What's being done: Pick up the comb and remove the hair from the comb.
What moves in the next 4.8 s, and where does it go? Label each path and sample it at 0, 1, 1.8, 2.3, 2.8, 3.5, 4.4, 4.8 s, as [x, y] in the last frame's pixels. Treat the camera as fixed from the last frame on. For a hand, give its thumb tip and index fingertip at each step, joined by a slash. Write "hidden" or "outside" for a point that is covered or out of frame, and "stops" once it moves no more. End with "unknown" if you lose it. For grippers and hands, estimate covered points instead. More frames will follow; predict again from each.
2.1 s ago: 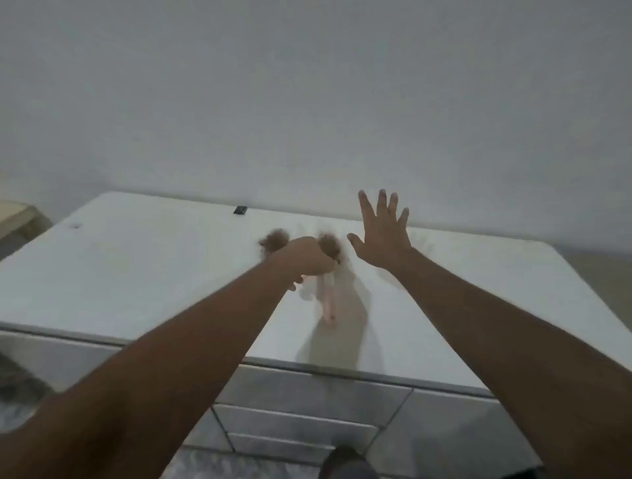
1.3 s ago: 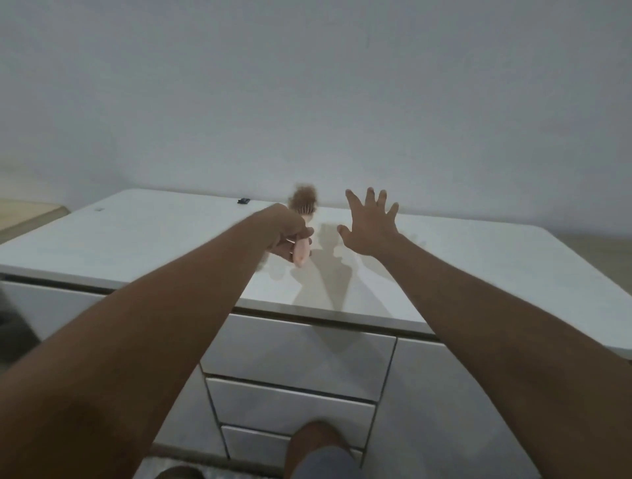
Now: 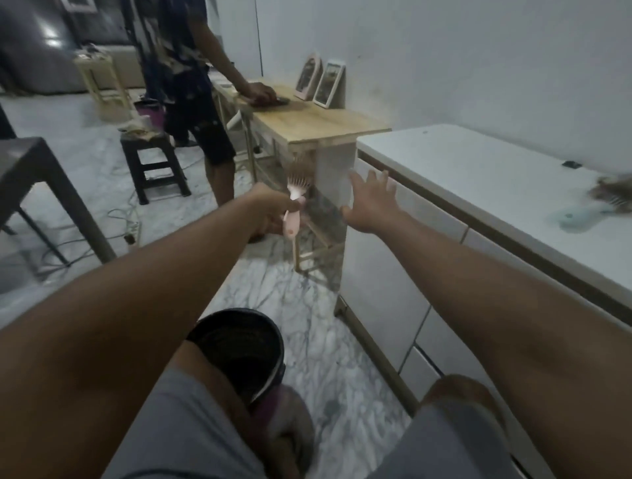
pink hairbrush: [295, 198] [219, 343] [204, 367] [208, 354] [193, 353] [202, 352] [206, 350] [212, 349]
left hand: [303, 207]/[290, 211] [222, 356]/[230, 353] [210, 380]/[214, 374] [212, 364]/[218, 360] [197, 361]/[204, 355] [204, 362]/[212, 358] [209, 360]/[216, 356] [216, 361]/[223, 358]
right hand: [340, 206]/[354, 169] [232, 328]/[235, 318] [247, 324]/[243, 327] [241, 340]/[248, 327] [245, 329]/[239, 335] [215, 336]/[216, 339] [227, 334]/[237, 320] [223, 325]/[226, 333]

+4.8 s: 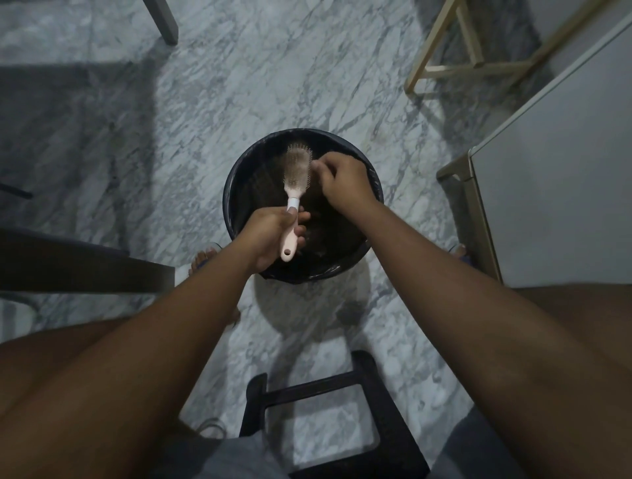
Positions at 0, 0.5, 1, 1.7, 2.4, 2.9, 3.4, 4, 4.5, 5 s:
pink hairbrush: [294, 195] [280, 185] [267, 171] [277, 181] [267, 141] [276, 192] [288, 202] [283, 202] [292, 203] [270, 189]
left hand: [297, 213]/[306, 211] [279, 205]/[293, 199] [266, 191]/[282, 184] [275, 200]/[289, 196] [264, 162]/[282, 159] [272, 212]/[287, 207] [284, 222]/[297, 217] [280, 222]/[293, 218] [285, 221]/[298, 219] [269, 211]/[281, 203]
right hand: [316, 162]/[317, 174] [349, 178]/[346, 192] [350, 221]/[351, 220] [321, 153]/[321, 172] [327, 219]/[327, 223] [330, 224]/[338, 214] [283, 166]/[293, 150] [342, 122]/[336, 126] [306, 143]/[307, 145] [337, 189]/[338, 196]

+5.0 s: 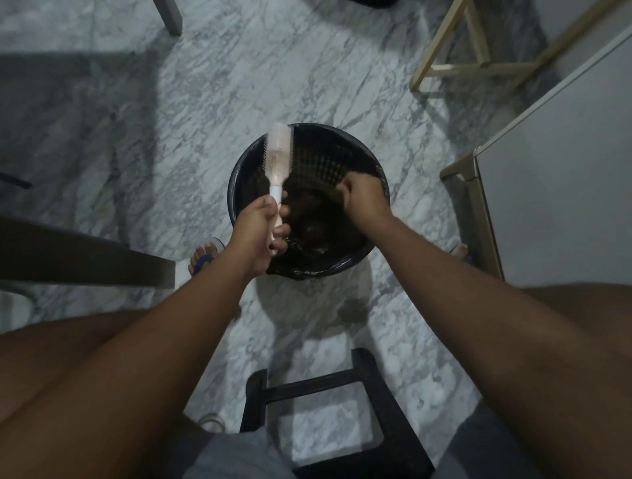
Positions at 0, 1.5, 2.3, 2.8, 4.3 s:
pink hairbrush: [276, 183] [297, 192] [286, 194] [301, 191] [284, 193]
left hand: [275, 206]/[288, 197] [291, 213]/[305, 204] [282, 215]/[295, 211] [293, 213]/[307, 204] [279, 215]/[291, 208]
right hand: [344, 185]/[345, 192] [315, 152]/[332, 151] [336, 137]/[341, 166] [311, 154]/[315, 179] [348, 104]/[364, 143]

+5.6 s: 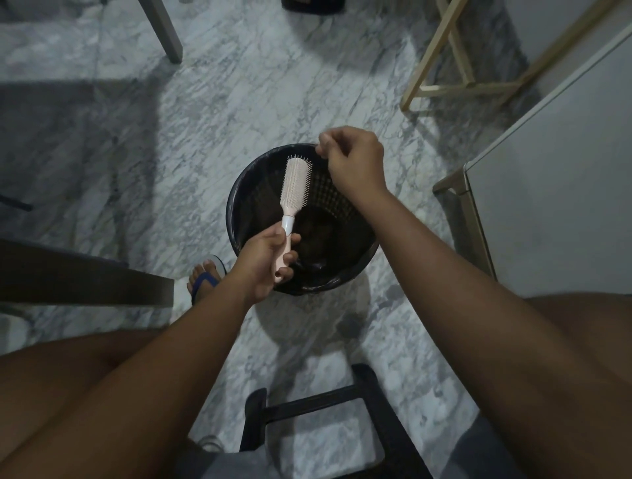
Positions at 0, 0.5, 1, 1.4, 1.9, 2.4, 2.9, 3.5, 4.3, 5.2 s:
pink hairbrush: [289, 212] [295, 215] [293, 206] [293, 213] [294, 210] [295, 209] [290, 221] [300, 213] [276, 208] [292, 223]
left hand: [283, 234]/[293, 225] [289, 234]/[301, 226] [289, 225]/[300, 210] [290, 236]/[300, 225] [290, 229]/[303, 218] [289, 232]/[302, 219] [286, 244]/[298, 232] [293, 237]/[308, 224] [274, 233]/[288, 219] [284, 244]/[298, 233]
right hand: [326, 137]/[319, 143] [296, 173]/[302, 179] [286, 190]/[294, 173] [321, 127]/[319, 139] [283, 175]/[292, 180] [314, 135]/[321, 145] [335, 123]/[333, 129] [341, 108]/[334, 120] [359, 138]/[341, 154] [323, 147]/[330, 165]

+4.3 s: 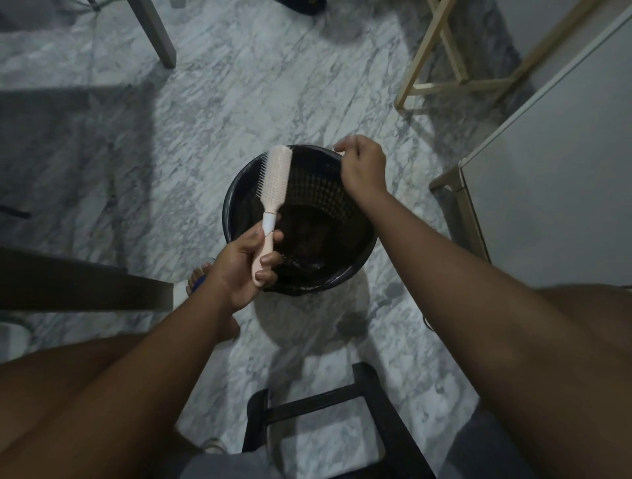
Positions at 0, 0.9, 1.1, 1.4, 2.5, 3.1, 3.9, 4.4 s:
pink hairbrush: [271, 209] [287, 224] [278, 219] [289, 217] [278, 214] [285, 205] [292, 213] [303, 211]
left hand: [269, 235]/[283, 220] [280, 245]/[294, 234] [273, 242]/[287, 231] [282, 242]/[297, 229] [275, 237]/[286, 228] [279, 224]/[292, 220] [287, 233]/[298, 225] [295, 234]/[309, 220]
right hand: [351, 138]/[335, 154] [316, 148]/[324, 166] [357, 106]/[348, 124] [305, 154]/[304, 158] [313, 161]/[310, 172] [300, 187]/[299, 192] [322, 143]/[326, 148] [311, 137]/[313, 152]

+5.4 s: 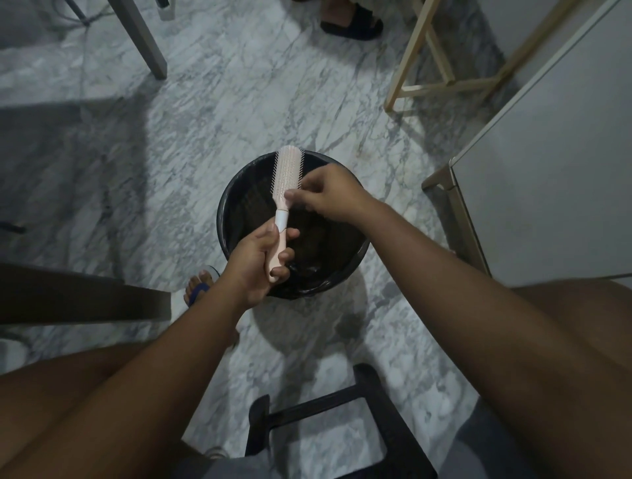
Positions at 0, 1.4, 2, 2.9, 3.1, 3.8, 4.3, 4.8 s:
left hand: [278, 227]/[291, 216] [282, 239]/[294, 224] [270, 238]/[281, 226] [282, 236]/[296, 222] [275, 232]/[288, 220] [282, 236]/[295, 224] [276, 233]/[286, 220] [284, 236]/[298, 224]
right hand: [287, 193]/[303, 205] [286, 167]/[309, 164] [322, 163]/[314, 175] [310, 171]/[308, 189] [314, 180]/[307, 185] [317, 135]/[307, 150] [311, 174]/[307, 180] [309, 167]/[309, 172]

